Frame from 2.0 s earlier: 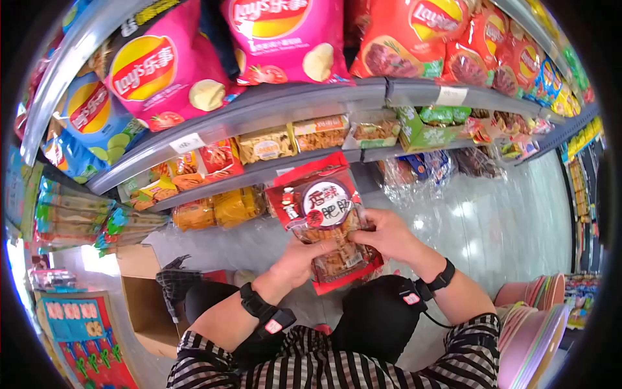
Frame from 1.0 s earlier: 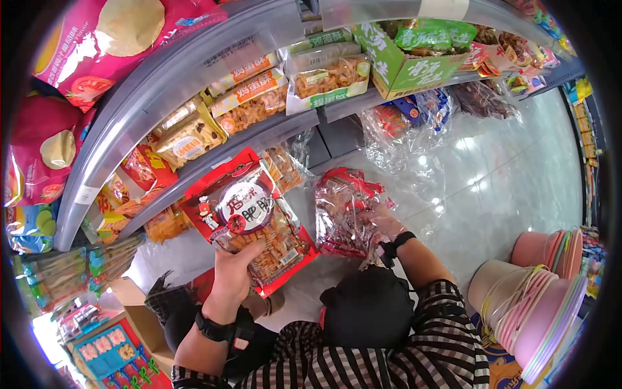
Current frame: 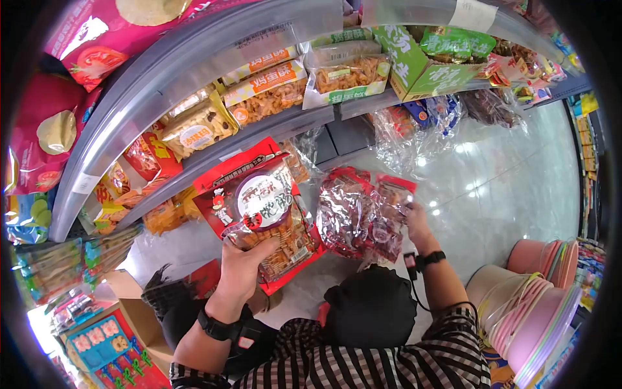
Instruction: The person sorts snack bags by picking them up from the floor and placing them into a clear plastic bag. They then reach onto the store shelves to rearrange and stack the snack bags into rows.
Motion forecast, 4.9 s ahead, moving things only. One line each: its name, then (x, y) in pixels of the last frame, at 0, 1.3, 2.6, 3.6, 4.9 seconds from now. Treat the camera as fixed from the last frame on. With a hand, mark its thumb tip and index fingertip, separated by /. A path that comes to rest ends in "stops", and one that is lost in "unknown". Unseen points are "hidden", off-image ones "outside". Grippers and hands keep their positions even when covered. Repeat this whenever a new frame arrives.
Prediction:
stack of red snack bags: (260, 214) (286, 240) (292, 253) (252, 232) (272, 216)
red snack bag: (389, 216) (302, 255) (305, 241) (249, 225) (271, 211)
left hand: (276, 242)/(268, 220) (259, 238)/(286, 228) (298, 284)/(297, 255) (258, 250)/(251, 226) (279, 239)/(271, 216)
right hand: (397, 207)/(394, 203) (360, 288)/(336, 299) (361, 250)/(372, 182) (411, 247)/(412, 249) (353, 194)/(352, 189)

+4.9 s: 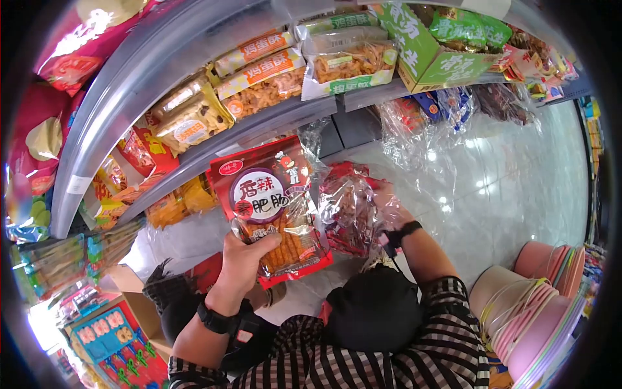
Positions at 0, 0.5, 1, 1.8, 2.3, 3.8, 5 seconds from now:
stack of red snack bags: (270, 214) (280, 222) (291, 251) (263, 265) (256, 248) (261, 237) (248, 227)
red snack bag: (269, 209) (280, 216) (271, 227) (253, 246) (253, 236) (260, 227) hidden
pair of red snack bags: hidden (430, 223) (297, 260) (307, 248) (285, 257) (322, 225) (321, 234)
left hand: (277, 239)/(269, 214) (288, 244)/(282, 222) (301, 258)/(313, 241) (278, 278)/(286, 257) (280, 264)/(284, 241) (278, 252)/(279, 236) (273, 246)/(285, 223)
right hand: (359, 190)/(359, 184) (462, 225)/(459, 215) (366, 357)/(354, 357) (322, 261)/(346, 189) (297, 286)/(326, 194) (338, 241)/(359, 163) (365, 204)/(365, 188)

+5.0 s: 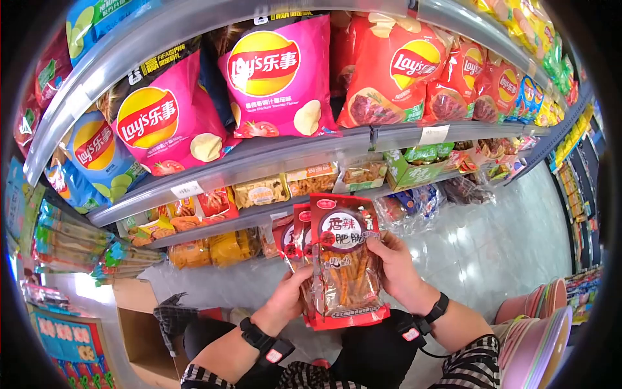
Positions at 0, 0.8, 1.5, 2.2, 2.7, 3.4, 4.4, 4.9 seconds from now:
stack of red snack bags: (296, 258) (305, 268) (318, 275) (312, 279) (312, 274) (300, 275) (294, 264) (322, 274)
pair of red snack bags: (345, 258) (345, 250) (356, 242) (353, 243) (375, 227) (339, 255) (335, 257) (330, 272)
left hand: (313, 268)/(318, 260) (327, 288)/(328, 270) (332, 289)/(333, 273) (322, 285)/(326, 273) (321, 286)/(325, 271) (313, 273)/(322, 267) (323, 280)/(317, 260) (323, 279)/(299, 250)
right hand: (369, 239)/(368, 235) (359, 256)/(360, 243) (374, 242)/(375, 235) (366, 251)/(364, 239) (390, 229)/(390, 222) (357, 257)/(363, 243) (353, 265)/(349, 248) (335, 289)/(329, 268)

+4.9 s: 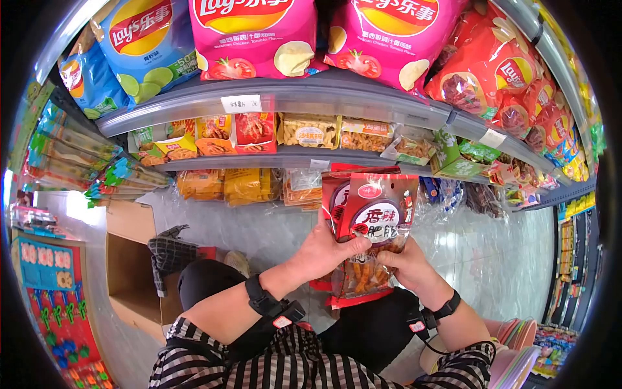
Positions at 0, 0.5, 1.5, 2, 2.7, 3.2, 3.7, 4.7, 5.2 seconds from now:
stack of red snack bags: (364, 236) (373, 244) (440, 221) (451, 266) (467, 274) (461, 280) (408, 312) (411, 291) (411, 291)
pair of red snack bags: (373, 236) (383, 239) (455, 228) (462, 280) (472, 282) (467, 285) (410, 313) (413, 293) (413, 293)
clear plastic bag: hidden hidden (343, 238) (343, 238) (343, 238) (343, 238) (343, 238) (355, 250) (354, 245)
left hand: (368, 242)/(341, 205) (377, 292)/(363, 240) (440, 262)/(426, 206) (445, 313)/(432, 259) (480, 290)/(463, 252) (483, 278)/(471, 262) (363, 257)/(360, 253) (378, 272)/(371, 259) (376, 263)/(371, 261)
right hand: (377, 256)/(371, 232) (386, 257)/(383, 234) (446, 258)/(455, 225) (452, 306)/(461, 272) (468, 299)/(472, 269) (467, 296)/(462, 283) (412, 319)/(407, 315) (409, 265)/(409, 261) (362, 257)/(362, 248)

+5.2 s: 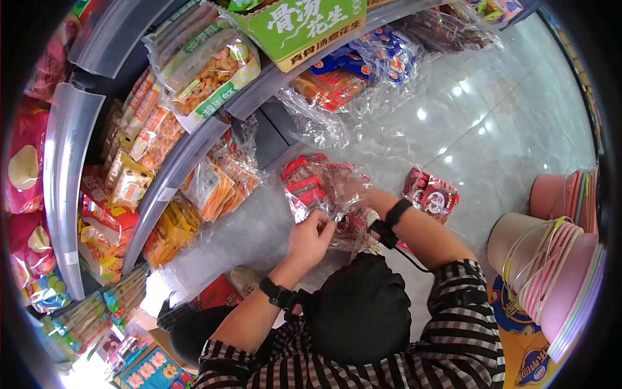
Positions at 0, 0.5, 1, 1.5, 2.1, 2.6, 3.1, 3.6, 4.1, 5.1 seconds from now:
clear plastic bag: (319, 196) (310, 202) (312, 205) (326, 200) (337, 205) (325, 208) (306, 208) (300, 217) (310, 203) (303, 210)
bunch of red snack bags: (313, 190) (305, 193) (308, 199) (324, 192) (336, 197) (395, 162) (448, 197) (407, 187) (386, 175) (386, 175)
pair of red snack bags: hidden hidden hidden hidden hidden (294, 218) (294, 218) (294, 218) (310, 197) (309, 210)
left hand: (332, 224)/(325, 224) (327, 228)/(322, 227) (332, 231)/(328, 230) (322, 217)/(316, 220) (311, 206)/(304, 188) (275, 213)/(276, 204) (242, 226)/(244, 217) (256, 229)/(256, 220) (322, 221)/(323, 208) (327, 231)/(329, 217)
right hand: (333, 207)/(331, 194) (310, 205)/(322, 180) (312, 211)/(324, 205) (337, 206)/(338, 203) (356, 234)/(356, 229) (428, 206)/(427, 189) (471, 212)/(467, 209) (437, 177)/(442, 174) (312, 202)/(311, 192) (325, 214)/(329, 210)

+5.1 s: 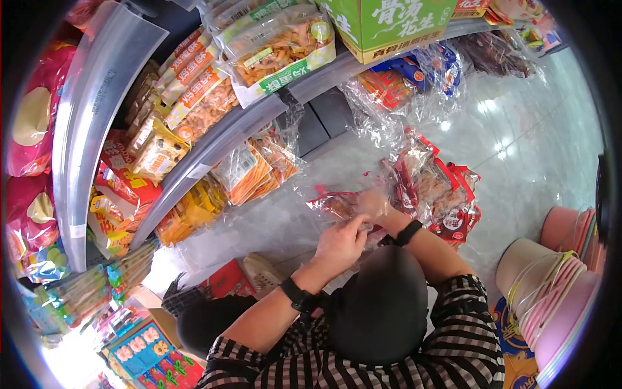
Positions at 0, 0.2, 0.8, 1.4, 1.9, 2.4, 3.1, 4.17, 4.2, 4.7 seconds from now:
clear plastic bag: (342, 207) (355, 202) (380, 204) (368, 196) (319, 228) (290, 234) stops
pair of red snack bags: (342, 207) (361, 206) (382, 218) (371, 239) (418, 179) (438, 204) (406, 170) (344, 196) (343, 196) (336, 196)
left hand: (365, 232)/(369, 218) (361, 229)/(365, 214) (370, 233)/(370, 221) (317, 205)/(311, 207) (283, 232)/(274, 221) (414, 242)/(447, 197) (358, 195)/(355, 198) (333, 210)/(338, 197) (331, 209)/(336, 196) (324, 211)/(330, 197)
right hand: (357, 213)/(361, 210) (385, 212)/(386, 212) (405, 226)/(400, 218) (412, 240)/(405, 234) (454, 178)/(451, 178) (439, 216)/(436, 204) (423, 208)/(406, 197) (437, 195)/(436, 196) (440, 197)/(441, 197) (412, 176)/(419, 166)

